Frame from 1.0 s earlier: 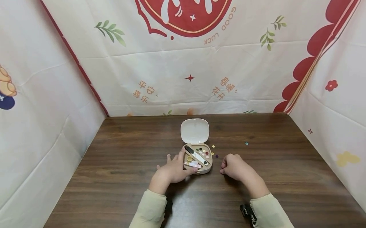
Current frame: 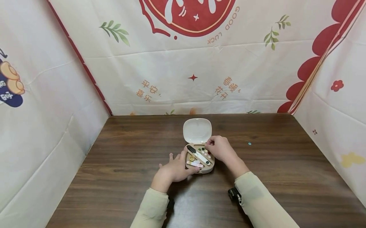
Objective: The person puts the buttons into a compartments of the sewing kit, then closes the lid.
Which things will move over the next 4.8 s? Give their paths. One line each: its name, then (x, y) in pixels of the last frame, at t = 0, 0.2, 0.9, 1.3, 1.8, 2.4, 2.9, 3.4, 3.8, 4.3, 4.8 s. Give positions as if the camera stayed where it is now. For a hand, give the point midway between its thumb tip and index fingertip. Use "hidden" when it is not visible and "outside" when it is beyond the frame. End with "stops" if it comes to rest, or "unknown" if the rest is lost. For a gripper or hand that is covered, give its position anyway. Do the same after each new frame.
dark purple button: (219, 157) (219, 157) (219, 157) (219, 156) (216, 154) (212, 151) (209, 149) stops
right hand: (213, 147) (213, 147) (225, 144) (225, 157) (219, 148) (215, 150) (220, 145) (221, 152) (224, 147) (208, 146) (205, 146)

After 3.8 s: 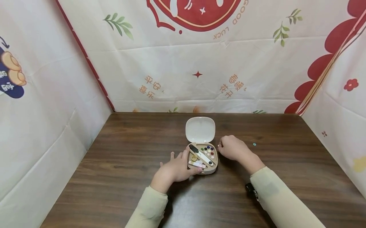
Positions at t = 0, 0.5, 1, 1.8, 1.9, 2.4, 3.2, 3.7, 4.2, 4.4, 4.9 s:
right hand: (228, 147) (211, 145) (209, 146) (210, 144) (212, 142) (225, 141) (227, 147) (220, 144) (212, 148) stops

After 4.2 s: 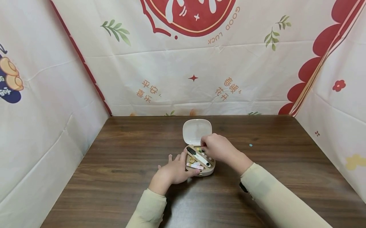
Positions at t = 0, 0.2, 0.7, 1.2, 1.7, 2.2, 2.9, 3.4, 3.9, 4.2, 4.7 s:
light blue button: (250, 145) (250, 145) (250, 145) (250, 145) (250, 145) (250, 145) (250, 145) (243, 149) (214, 147) (215, 149) (216, 154)
right hand: (209, 149) (210, 149) (208, 148) (210, 149) (229, 140) (254, 141) (257, 146) (251, 147) (222, 150) (218, 153) (216, 153)

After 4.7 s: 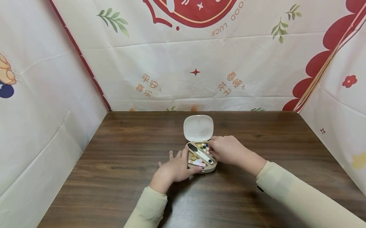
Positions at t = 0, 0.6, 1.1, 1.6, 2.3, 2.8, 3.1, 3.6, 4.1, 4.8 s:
sewing kit box with white hinged lid: (201, 155) (201, 155) (202, 156) (207, 161) (212, 160) stops
light blue button: (221, 155) (224, 164) stops
right hand: (218, 151) (219, 143) (216, 157) (222, 170) (226, 162) (226, 158) (233, 136) (233, 124) (233, 125) (231, 130)

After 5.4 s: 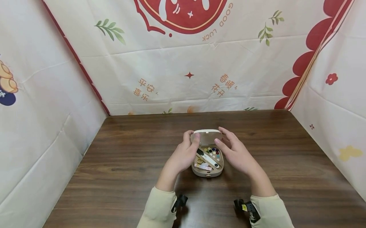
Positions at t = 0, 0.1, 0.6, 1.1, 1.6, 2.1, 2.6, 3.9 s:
left hand: (202, 132) (202, 133) (204, 141) (202, 150) (202, 158) (208, 167) stops
right hand: (223, 133) (223, 134) (222, 140) (224, 148) (223, 158) (223, 163) (223, 172) (221, 168)

